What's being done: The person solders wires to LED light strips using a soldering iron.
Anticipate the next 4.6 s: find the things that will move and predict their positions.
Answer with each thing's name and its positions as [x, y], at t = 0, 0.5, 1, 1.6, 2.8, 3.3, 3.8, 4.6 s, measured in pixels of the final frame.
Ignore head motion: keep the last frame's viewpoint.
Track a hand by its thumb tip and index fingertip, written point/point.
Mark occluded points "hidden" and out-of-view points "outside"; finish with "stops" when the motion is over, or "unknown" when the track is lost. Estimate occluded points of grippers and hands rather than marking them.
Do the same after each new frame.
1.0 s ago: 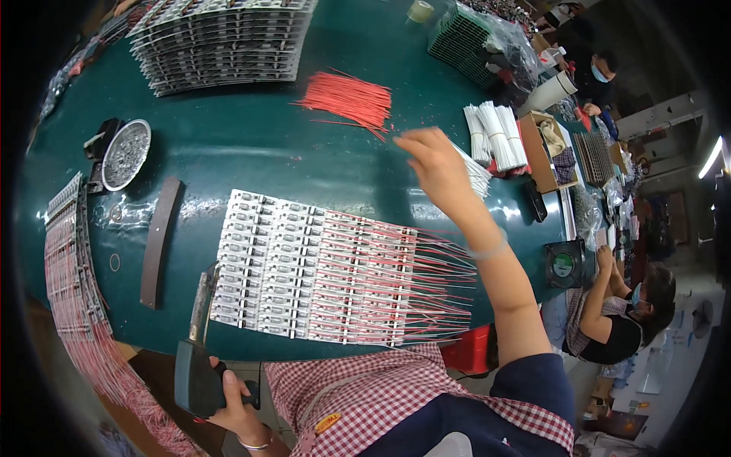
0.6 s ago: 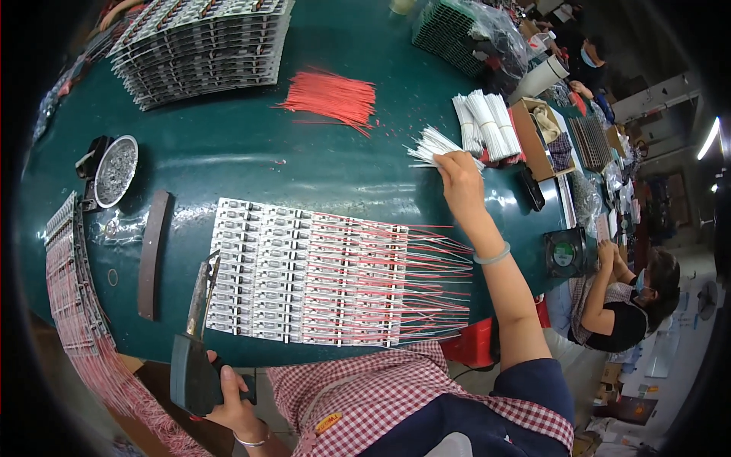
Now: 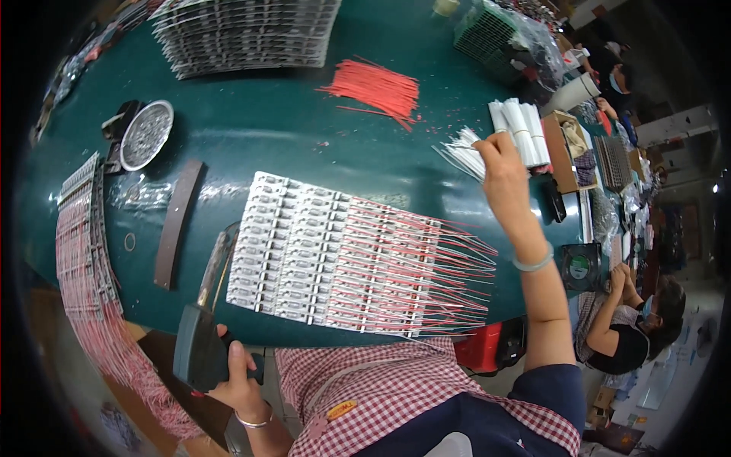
dark green soldering gun: [200, 323] [198, 332] [234, 287] [262, 273] [255, 286] [262, 283] [257, 291] [263, 297]
small bunch of white wires: [471, 149] [422, 154] [375, 196] hidden [357, 210] [355, 210] [355, 211] [352, 221]
left hand: [231, 344]/[207, 326] [235, 350]/[200, 329] [258, 319]/[230, 294] [282, 304]/[263, 289] [275, 314]/[257, 301] [277, 312]/[264, 304] [274, 318]/[262, 307] [277, 323]/[265, 315]
right hand: [486, 157]/[477, 144] [388, 188]/[391, 183] [340, 209]/[325, 187] unknown

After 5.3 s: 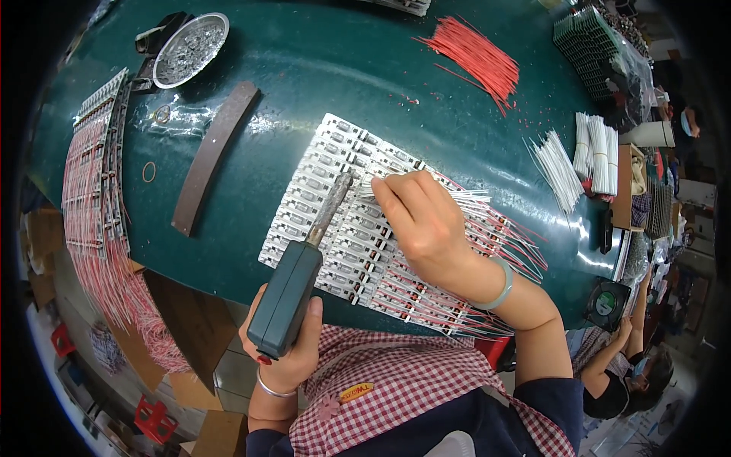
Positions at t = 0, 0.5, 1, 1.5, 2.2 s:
dark green soldering gun: [295, 270] [306, 269] [293, 275] [293, 278] [283, 288]
left hand: [313, 300]/[297, 284] [317, 299]/[304, 289] [310, 305]/[296, 291] [310, 309]/[294, 294] [304, 317]/[288, 303]
right hand: [392, 214]/[379, 179] [390, 215]/[376, 181] [389, 216]/[376, 181] [385, 225]/[370, 192] [385, 223]/[370, 191]

